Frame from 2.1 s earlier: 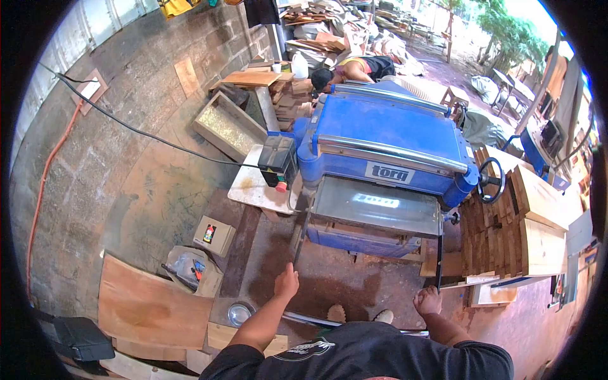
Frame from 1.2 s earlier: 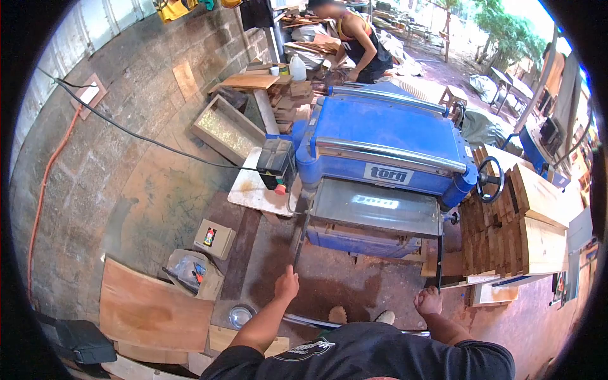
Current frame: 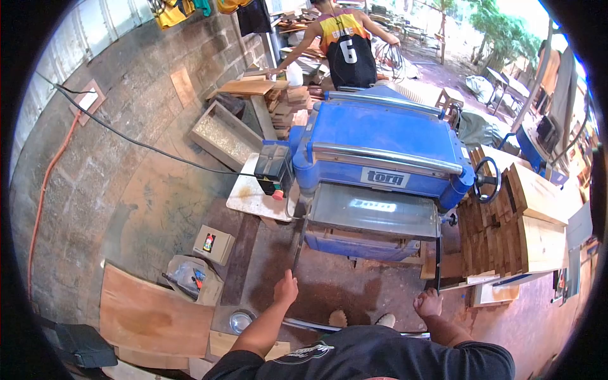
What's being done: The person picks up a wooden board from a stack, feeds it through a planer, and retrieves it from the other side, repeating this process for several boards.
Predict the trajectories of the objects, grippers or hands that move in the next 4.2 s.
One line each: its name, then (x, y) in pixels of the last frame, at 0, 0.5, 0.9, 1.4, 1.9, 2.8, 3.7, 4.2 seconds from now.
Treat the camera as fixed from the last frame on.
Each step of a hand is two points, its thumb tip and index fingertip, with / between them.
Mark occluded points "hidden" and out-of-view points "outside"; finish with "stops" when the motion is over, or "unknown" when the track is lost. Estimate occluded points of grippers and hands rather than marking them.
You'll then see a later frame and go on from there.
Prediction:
left hand: (296, 279)/(289, 272) (295, 279)/(289, 273) (295, 279)/(289, 273) (295, 279)/(289, 273) (295, 279)/(289, 273) (295, 279)/(289, 272) (273, 206)/(269, 200) (280, 190)/(277, 195)
right hand: (416, 301)/(420, 299) (416, 301)/(420, 299) (417, 300)/(421, 299) (416, 301)/(420, 299) (417, 300)/(421, 298) (415, 302)/(420, 299) (364, 322)/(373, 321) (368, 332)/(374, 331)

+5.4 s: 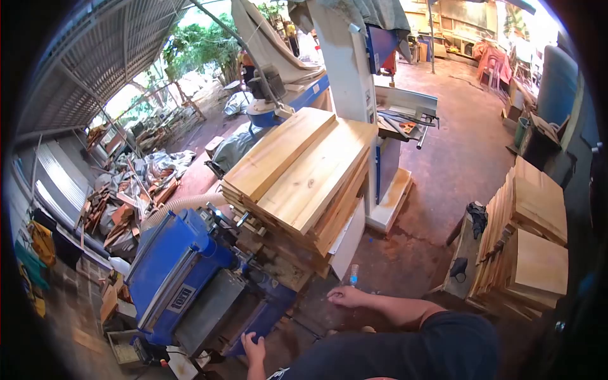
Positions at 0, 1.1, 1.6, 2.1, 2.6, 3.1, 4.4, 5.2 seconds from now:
left hand: (262, 339)/(254, 335) (289, 311)/(273, 311) (285, 306)/(282, 306) (287, 307)/(276, 307) (286, 308)/(269, 308) (284, 304)/(268, 305) (283, 306)/(271, 304) (281, 304)/(274, 305)
right hand: (330, 301)/(329, 297) (365, 249)/(365, 249) (388, 267)/(392, 264) (371, 264)/(374, 260) (400, 269)/(401, 267) (379, 258)/(383, 258) (378, 258)/(388, 260) (396, 264)/(390, 259)

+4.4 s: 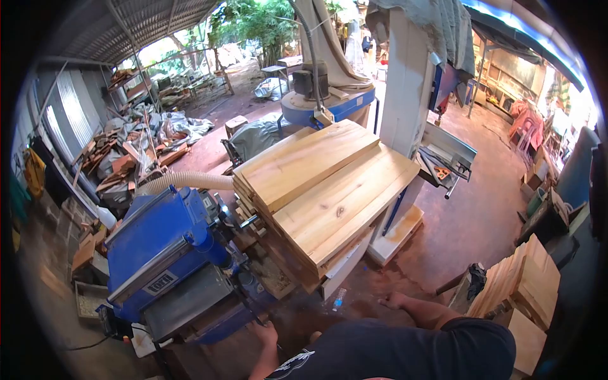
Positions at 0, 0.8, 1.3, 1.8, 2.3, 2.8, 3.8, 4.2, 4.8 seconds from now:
right hand: (378, 301)/(386, 304) (391, 308)/(386, 302) stops

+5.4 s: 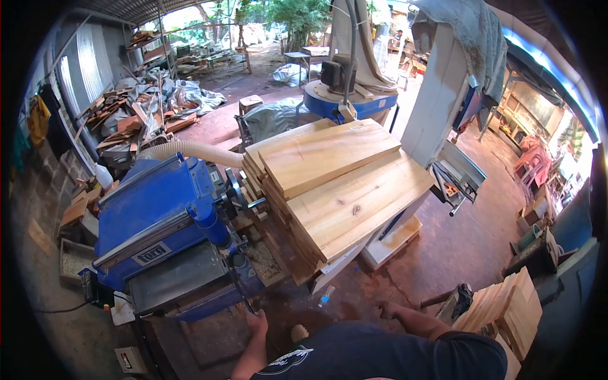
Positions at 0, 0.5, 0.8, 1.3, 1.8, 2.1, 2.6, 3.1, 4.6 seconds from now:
left hand: (261, 311)/(247, 304) (262, 311)/(248, 305) (262, 310)/(248, 304) (282, 354)/(268, 343) (255, 376)/(250, 370) (141, 334)/(139, 332) (115, 301)/(118, 308) (104, 304)/(109, 310) (103, 302)/(104, 307)
right hand: (383, 317)/(374, 305) (380, 326)/(373, 313) (376, 341)/(372, 326) outside/(374, 369) outside (276, 379)/(278, 371) outside/(234, 369) (222, 373)/(231, 369) (225, 372)/(233, 370)

